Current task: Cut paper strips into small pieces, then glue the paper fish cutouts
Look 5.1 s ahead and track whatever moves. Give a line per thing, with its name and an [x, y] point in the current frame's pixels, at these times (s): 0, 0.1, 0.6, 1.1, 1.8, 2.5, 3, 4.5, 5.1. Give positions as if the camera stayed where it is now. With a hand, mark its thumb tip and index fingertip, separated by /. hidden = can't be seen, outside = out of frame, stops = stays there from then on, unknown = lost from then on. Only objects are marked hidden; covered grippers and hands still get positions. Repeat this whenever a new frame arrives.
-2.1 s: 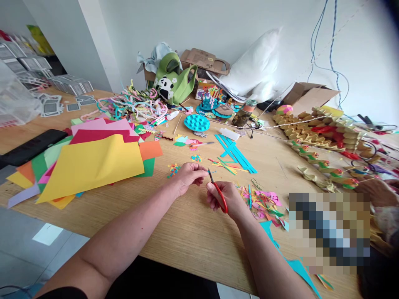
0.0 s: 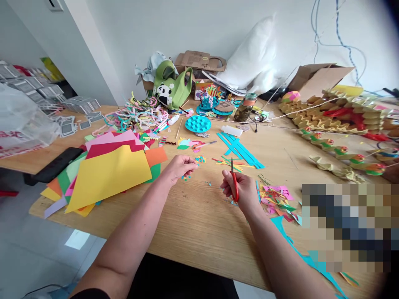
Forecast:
red-handled scissors: [234, 180] [237, 179] [239, 181] [204, 196] [205, 217] [211, 225] [227, 218] stops
small blue paper piece: [198, 164] [192, 166] [181, 170] hidden hidden hidden hidden hidden hidden
left hand: [197, 167]/[196, 168] [191, 168]/[190, 169] [179, 173]/[181, 177] [173, 160]/[173, 160] [174, 160]/[174, 160] [170, 157]/[171, 156] [174, 170]/[184, 173] [169, 168]/[180, 173] [171, 172]/[180, 179]
right hand: [221, 171]/[224, 184] [224, 170]/[225, 183] [225, 173]/[228, 181] [196, 202]/[205, 195] [198, 219]/[201, 207] [213, 227]/[212, 210] [218, 219]/[221, 208] stops

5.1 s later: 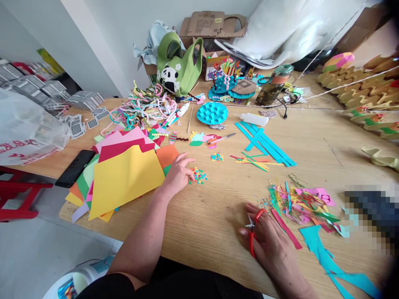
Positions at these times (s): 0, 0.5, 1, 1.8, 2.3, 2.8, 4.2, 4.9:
left hand: [185, 172]/[195, 181] [181, 171]/[192, 179] [181, 172]/[194, 177] [185, 170]/[197, 172] [190, 174]/[199, 177] [187, 174]/[199, 178] [180, 170]/[189, 177] [173, 164]/[179, 156]
right hand: [243, 228]/[246, 216] [243, 228]/[246, 217] [243, 228]/[246, 217] [242, 228]/[246, 218] [243, 228]/[246, 217] [243, 227]/[246, 216] [243, 228]/[245, 219] [241, 238]/[244, 225]

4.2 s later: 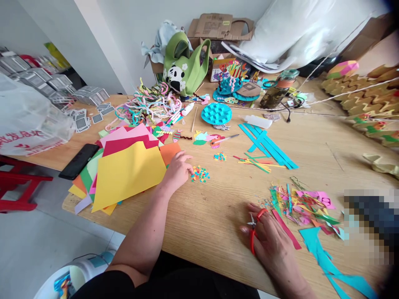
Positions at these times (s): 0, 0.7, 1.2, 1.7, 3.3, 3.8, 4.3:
red-handled scissors: [254, 227] [250, 230] [244, 227] [240, 224] hidden hidden [229, 220]
large yellow paper sheet: [128, 173] [128, 173] [129, 172] [126, 169] [115, 163] [118, 163] [121, 165]
left hand: [183, 168]/[192, 175] [179, 160]/[185, 152] [134, 199]/[135, 180] [120, 182]/[127, 176] [121, 172]/[129, 166] [125, 175]/[132, 170] [134, 178]/[132, 167]
right hand: [245, 226]/[248, 217] [243, 235]/[246, 223] unknown

